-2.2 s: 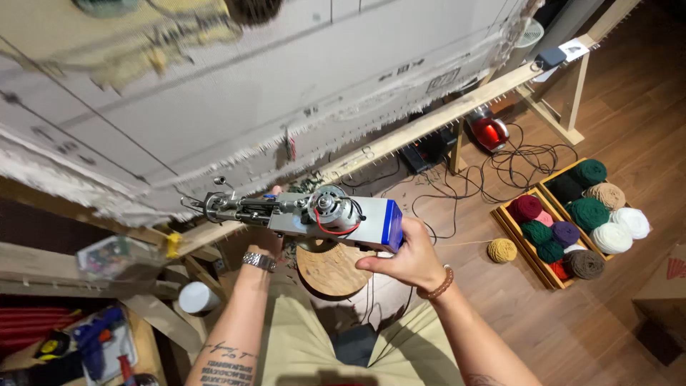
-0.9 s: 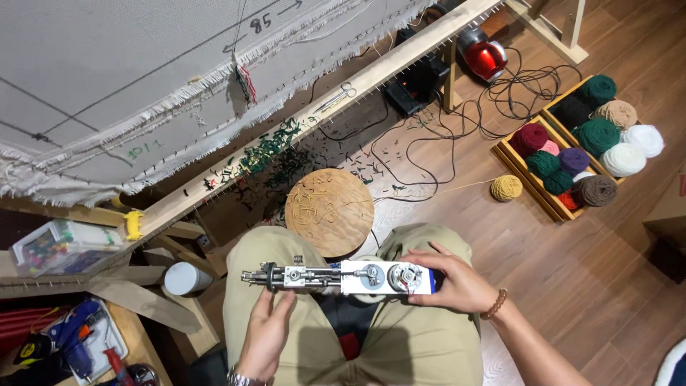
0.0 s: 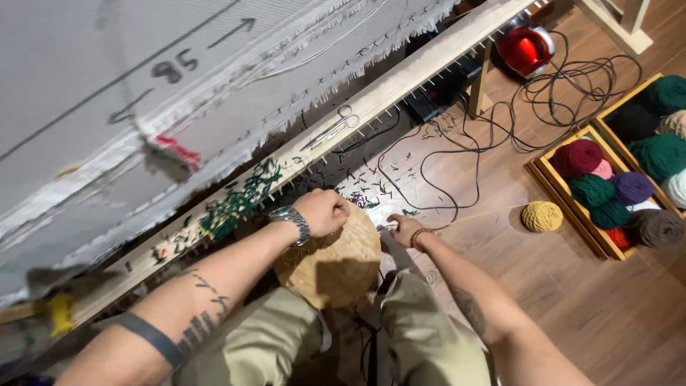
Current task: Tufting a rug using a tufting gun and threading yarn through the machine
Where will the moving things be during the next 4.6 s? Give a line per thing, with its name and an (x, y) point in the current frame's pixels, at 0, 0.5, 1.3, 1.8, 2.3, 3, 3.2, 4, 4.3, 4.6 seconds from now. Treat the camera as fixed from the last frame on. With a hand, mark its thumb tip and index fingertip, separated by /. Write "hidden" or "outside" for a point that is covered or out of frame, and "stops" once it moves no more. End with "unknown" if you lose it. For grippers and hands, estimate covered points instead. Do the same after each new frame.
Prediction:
yellow yarn strand: (461, 220) (452, 218) (427, 120) (499, 255) (607, 335) (525, 356) (508, 342) (529, 272) (474, 260) (373, 316)
left hand: (345, 223)/(344, 227) (367, 201)/(369, 194) (197, 40)/(238, 80) (371, 360)/(350, 353) outside unknown
right hand: (388, 235)/(384, 225) (389, 227)/(388, 229) (624, 223)/(624, 227) outside unknown

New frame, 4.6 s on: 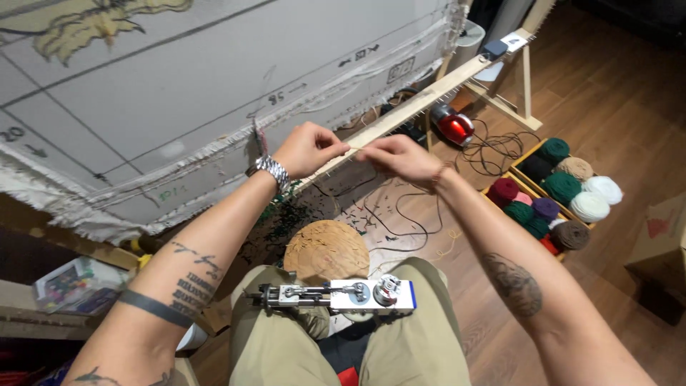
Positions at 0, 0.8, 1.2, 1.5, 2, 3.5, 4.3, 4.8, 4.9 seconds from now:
yellow yarn strand: (355, 149) (318, 144) (338, 154) (318, 157) (307, 203) (287, 277) (258, 277) (239, 264) (239, 261)
wire threader with red tassel: (259, 133) (259, 133) (266, 152) (274, 175) (286, 212) (260, 279) (249, 277) (219, 308) (222, 308)
left hand: (346, 149)/(346, 153) (291, 137)/(294, 136) (282, 82)/(271, 74) (284, 71)/(283, 75) (284, 215)/(282, 213) (256, 278)/(266, 271) (243, 278)/(252, 271) (214, 318)/(219, 306) (219, 315)/(222, 304)
right hand: (365, 153)/(362, 164) (344, 150)/(341, 156) (347, 146)/(343, 150) (336, 159)/(329, 165) (319, 203)/(315, 203) (292, 280)/(290, 281) (262, 279)/(259, 275) (240, 267)/(238, 250) (239, 269)/(240, 257)

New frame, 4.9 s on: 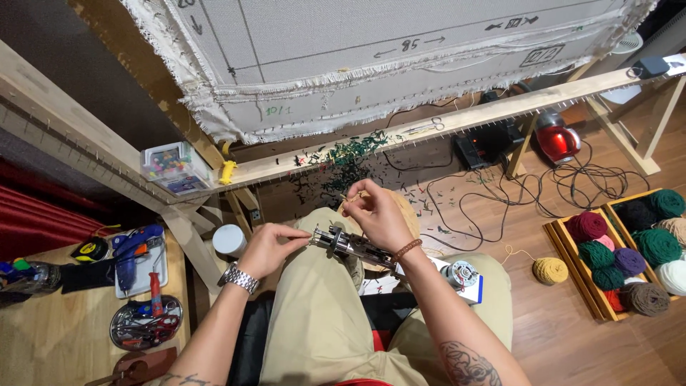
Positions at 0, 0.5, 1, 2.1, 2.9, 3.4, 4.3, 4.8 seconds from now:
yellow yarn strand: (344, 200) (328, 222) (320, 226) (341, 211) (340, 219) (334, 229) (323, 234) (324, 232)
wire threader with red tassel: (312, 238) (314, 235) (314, 236) (334, 216) (331, 221) (325, 237) (310, 239) (305, 236)
left hand: (306, 243)/(310, 234) (310, 239)/(315, 230) (314, 244)/(315, 231) (337, 225)/(339, 204) (333, 227)/(330, 226) (324, 245)/(324, 244) (307, 244)/(307, 232) (294, 239)/(300, 236)
right hand: (343, 208)/(345, 196) (329, 226)/(327, 225) (322, 232)/(327, 232) (347, 217)/(342, 218) (345, 222)/(342, 221) (336, 229)/(337, 230) (324, 233)/(323, 234) (327, 234)/(326, 226)

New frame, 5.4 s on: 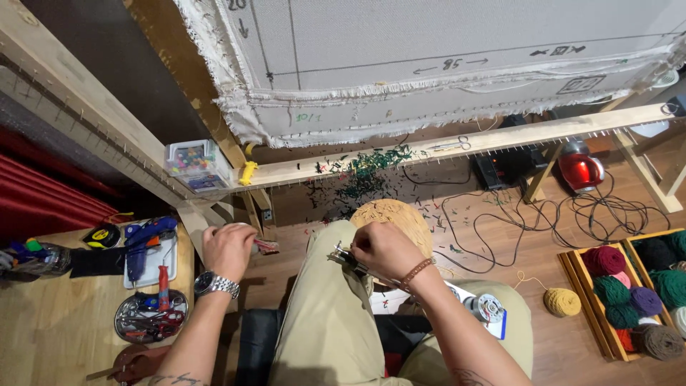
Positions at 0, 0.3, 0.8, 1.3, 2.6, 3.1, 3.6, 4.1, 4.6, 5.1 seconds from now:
silver and blue tufting gun: (442, 294) (442, 294) (442, 294) (442, 294) (431, 297) (442, 298) (518, 194) outside hidden hidden
yellow yarn strand: (345, 250) (363, 250) stops
wire threader with red tassel: (266, 246) (298, 214) (311, 152) (336, 110) stops
left hand: (254, 236)/(259, 234) (286, 215)/(291, 211) (307, 155)/(303, 140) (308, 224)/(326, 203) (353, 285)/(359, 248) (362, 280)/(363, 263) (396, 168)/(398, 172) (444, 45)/(448, 55) outside unknown
right hand: (352, 253)/(356, 252) (329, 200)/(322, 179) (356, 92)/(355, 86) (360, 57)/(371, 55) (432, 269)/(423, 258) (476, 349)/(486, 311) (556, 286)/(565, 231) (680, 124)/(668, 129) unknown

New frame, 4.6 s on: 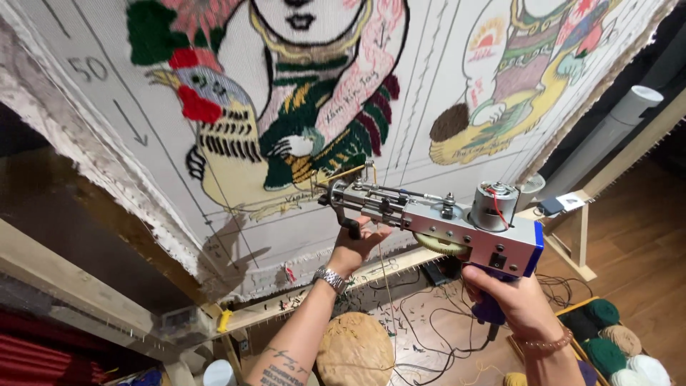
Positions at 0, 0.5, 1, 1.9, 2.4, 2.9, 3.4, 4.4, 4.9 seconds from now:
silver and blue tufting gun: (437, 220) (474, 180) (465, 162) (426, 147) (410, 145) (388, 152) (378, 143) stops
left hand: (385, 235)/(372, 219) (350, 168)/(334, 165) (321, 152)/(323, 154) (373, 150)/(368, 153) (365, 145)/(359, 145) (349, 151)/(347, 143) (344, 143)/(333, 153) (350, 138)/(351, 145) (342, 139)/(348, 140)
right hand: (465, 271)/(480, 273) (502, 235)/(514, 231) (489, 219)/(500, 209) (431, 203)/(439, 195) (411, 206)/(423, 191) (380, 201)/(387, 194) (368, 196)/(369, 196) (371, 194)/(371, 186) (363, 193)/(365, 201)

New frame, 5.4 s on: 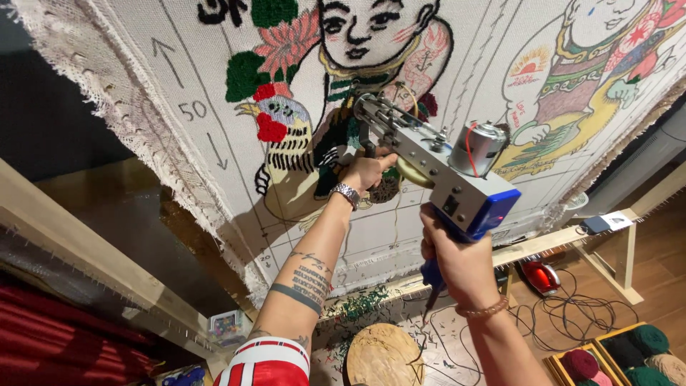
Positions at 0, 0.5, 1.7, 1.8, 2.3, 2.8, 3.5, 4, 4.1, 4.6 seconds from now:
silver and blue tufting gun: (431, 159) (489, 190) (472, 185) (475, 187) (482, 190) (444, 176) (434, 168) (473, 178) (487, 184) (523, 191)
left hand: (398, 161)/(394, 168) (430, 182)/(429, 181) (428, 180)/(423, 181) (429, 181)/(424, 181) (430, 182)/(424, 183) (406, 171)/(403, 169) (398, 159)/(384, 175) (422, 172)/(426, 181) (428, 177)/(433, 185) (443, 186)/(442, 177)
right hand: (425, 219)/(427, 222) (490, 253)/(486, 241) (473, 244)/(478, 241) (475, 245)/(474, 236) (486, 243)/(478, 229) (446, 231)/(448, 217) (431, 221)/(431, 215) (474, 236)/(470, 222) (490, 243)/(484, 227) (524, 255)/(519, 246)

